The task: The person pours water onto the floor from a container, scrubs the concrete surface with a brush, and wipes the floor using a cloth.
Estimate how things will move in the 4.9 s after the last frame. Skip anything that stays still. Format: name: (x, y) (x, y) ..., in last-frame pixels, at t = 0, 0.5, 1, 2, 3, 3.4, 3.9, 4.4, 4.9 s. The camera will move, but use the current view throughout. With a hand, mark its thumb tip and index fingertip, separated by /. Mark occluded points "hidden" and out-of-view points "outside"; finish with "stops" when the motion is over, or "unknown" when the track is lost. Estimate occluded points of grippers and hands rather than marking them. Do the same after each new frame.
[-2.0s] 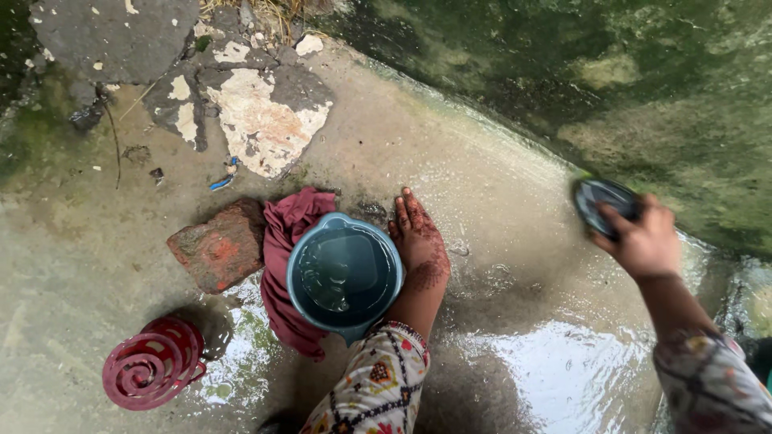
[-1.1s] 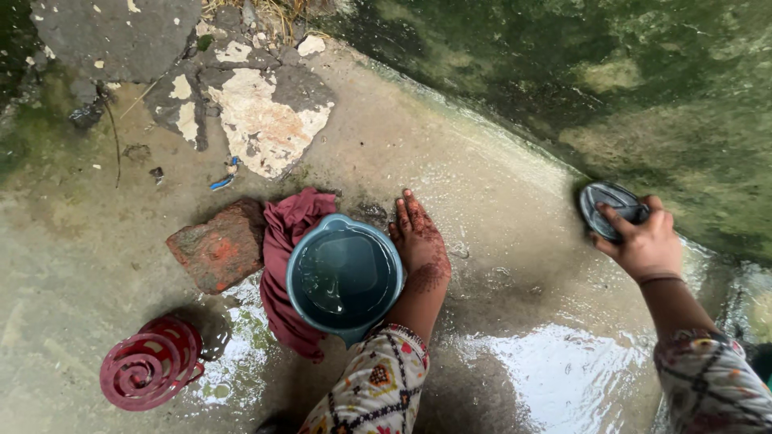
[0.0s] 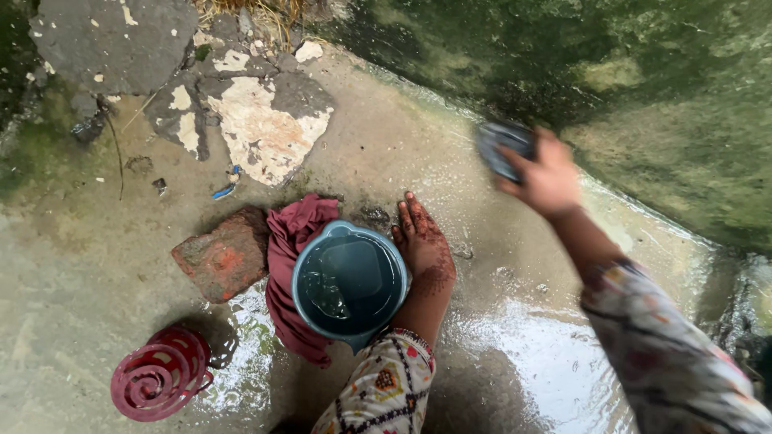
dark oval scrub brush: (508, 152) (541, 172) (614, 255) (514, 309) stops
blue plastic mug: (350, 282) (350, 282) (350, 282) (381, 287) (363, 265) (359, 263) (354, 273) (366, 270) (360, 245)
left hand: (427, 236)/(416, 204) (429, 237)/(417, 205) (421, 244)/(419, 217) (346, 315)/(339, 288) (423, 189)/(432, 175) (360, 211)/(364, 190) (418, 196)/(424, 187) (385, 238)/(388, 222) (322, 240)/(332, 188)
right hand: (502, 183)/(503, 147) (528, 204)/(532, 168) (610, 268)/(640, 254) (451, 338)/(439, 330) (555, 169)/(532, 164) (369, 253)/(354, 259) (576, 249)/(546, 257) (437, 284)/(416, 275) (422, 260)/(426, 276)

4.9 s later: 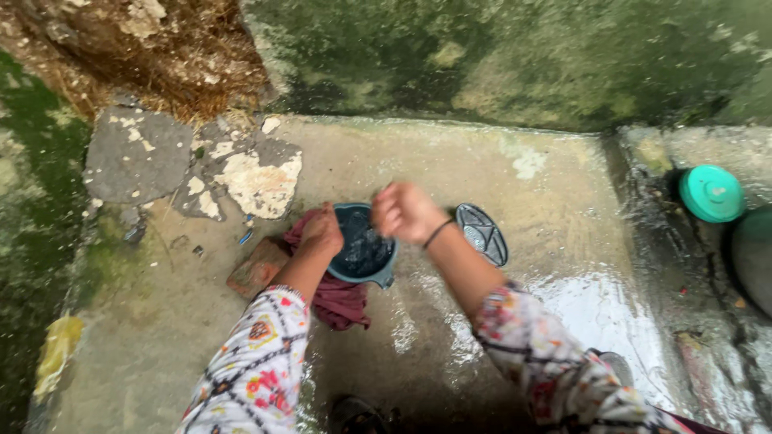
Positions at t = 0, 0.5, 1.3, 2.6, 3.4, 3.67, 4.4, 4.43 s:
blue plastic mug: (358, 242) (427, 225) (439, 231) stops
left hand: (331, 237)/(324, 203) (398, 221)/(385, 203) (470, 190)/(463, 184) (430, 195)/(439, 213) (437, 195)/(448, 206) (444, 192)/(451, 206) (422, 198)/(430, 205) (422, 197)/(429, 207)
right hand: (390, 194)/(394, 198) (446, 216)/(436, 218) (627, 96)/(623, 80) (630, 121)/(627, 113) (640, 135)/(646, 122) (671, 152)/(664, 148) (511, 175)/(512, 180) (535, 161)/(535, 170)

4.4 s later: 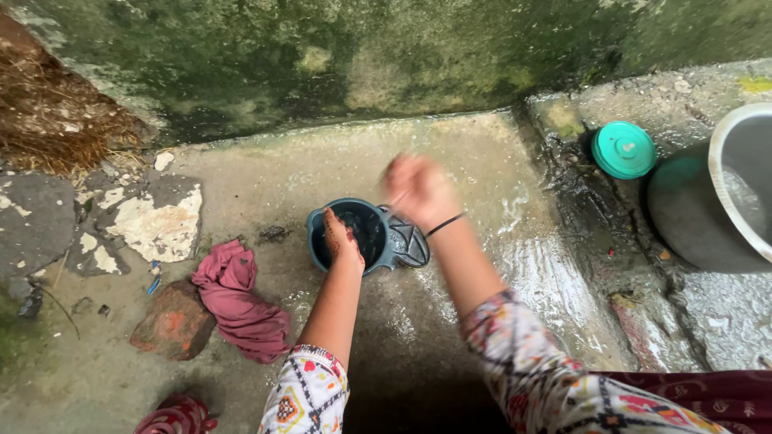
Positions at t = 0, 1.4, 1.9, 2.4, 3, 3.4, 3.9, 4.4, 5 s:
dark oval scrub brush: (405, 237) (405, 237) (405, 237) (405, 237) (396, 232) (401, 233) (366, 260) stops
blue plastic mug: (350, 236) (345, 239) (348, 240) (346, 236) (347, 238) (317, 231) (266, 218) stops
left hand: (325, 210)/(341, 217) (325, 213)/(341, 222) (323, 222)/(342, 218) (318, 220)/(334, 226) (318, 241)/(296, 227) (301, 257)/(297, 248) (319, 244)/(301, 253) (379, 224)/(372, 202) (391, 245)/(371, 196)
right hand: (409, 158)/(408, 169) (494, 69)/(501, 53) (342, 224)/(335, 227) (408, 161)/(411, 168) (392, 250)/(393, 209) (387, 254)/(419, 217) (450, 236)/(476, 223) (497, 218)/(531, 219) (471, 197)/(502, 187)

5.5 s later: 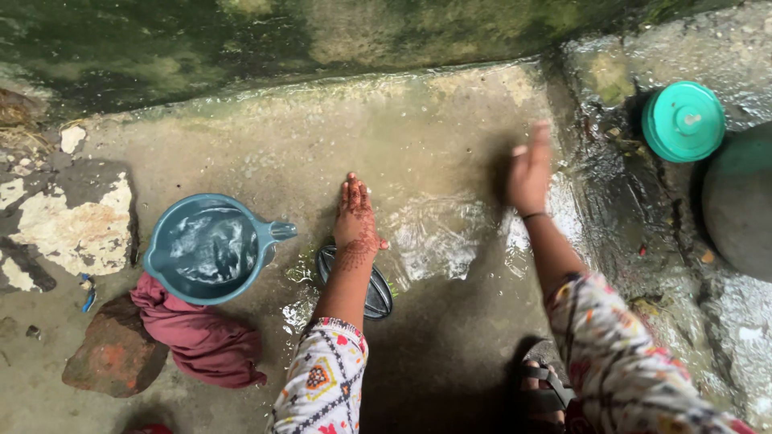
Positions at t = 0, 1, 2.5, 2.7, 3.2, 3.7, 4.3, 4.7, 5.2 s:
left hand: (385, 246)/(358, 182) (383, 246)/(359, 182) (381, 248)/(357, 187) (384, 243)/(355, 188) (386, 249)/(356, 185) (383, 248)/(352, 183) (385, 248)/(357, 184) (385, 249)/(356, 184) (361, 230)/(347, 198)
right hand: (516, 152)/(534, 122) (443, 199)/(467, 169) (406, 168)/(413, 144) (411, 170)/(408, 142) (458, 96)/(493, 82) (428, 119)/(439, 97) (388, 170)/(389, 138) (481, 134)/(504, 108) (392, 221)/(376, 195)

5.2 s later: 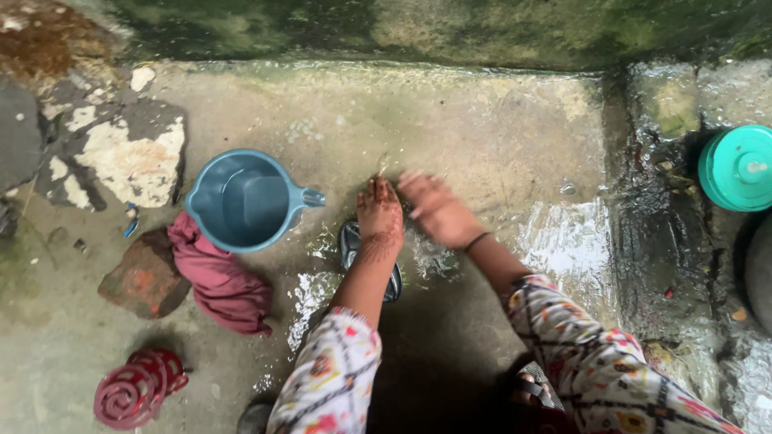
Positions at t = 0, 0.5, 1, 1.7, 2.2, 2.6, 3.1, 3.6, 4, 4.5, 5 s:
dark oval scrub brush: (369, 260) (351, 279) (308, 302) (324, 288) (338, 267) (371, 253) (365, 261) (332, 270) (346, 270) (350, 301) (428, 294)
left hand: (392, 208)/(385, 174) (381, 284)/(324, 245) (337, 284)/(273, 254) (355, 275)/(300, 234) (371, 254)/(315, 213) (403, 245)/(349, 201) (398, 252)/(343, 210) (368, 253)/(304, 213) (372, 251)/(321, 226) (280, 253)/(275, 250) (229, 290)/(179, 297)
right hand: (425, 206)/(415, 177) (409, 229)/(410, 204) (491, 215)/(514, 189) (515, 239)/(546, 224) (376, 254)/(374, 217) (485, 182)/(512, 155) (552, 253)/(592, 264) (364, 282)/(368, 258) (442, 226)/(463, 213) (339, 316)/(334, 260) (335, 276)/(326, 239)

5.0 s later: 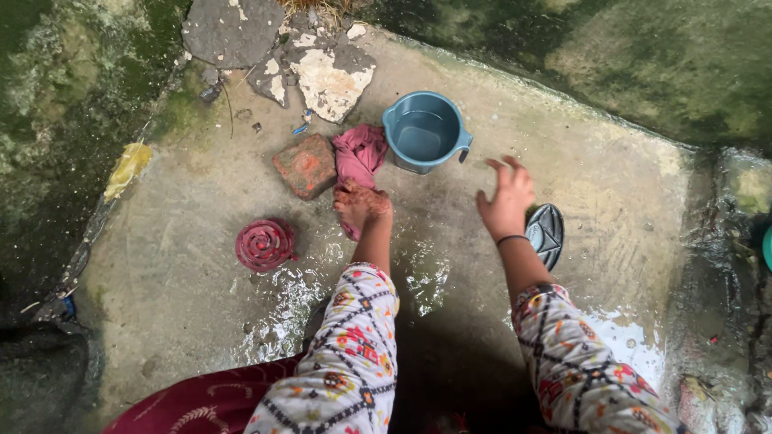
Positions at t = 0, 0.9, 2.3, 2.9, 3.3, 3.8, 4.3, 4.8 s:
blue plastic mug: (423, 129) (450, 166) (460, 196) (642, 172) (708, 256) (712, 242) stops
pink cloth: (358, 169) (358, 169) (358, 169) (358, 169) (358, 169) (386, 163) (459, 177) (488, 176)
left hand: (380, 192)/(345, 180) (421, 170)/(409, 158) (429, 190)/(426, 195) (419, 171)/(403, 176) (384, 199)/(371, 202) (396, 161)/(384, 158) (433, 153)/(437, 151) (460, 180)/(468, 155)
right hand: (480, 199)/(492, 165) (451, 201)/(439, 193) (480, 195)/(483, 167) (654, 208)/(661, 197) (699, 275)/(706, 269) (561, 199)/(569, 165) (469, 195)/(496, 135) (522, 168)/(524, 151)

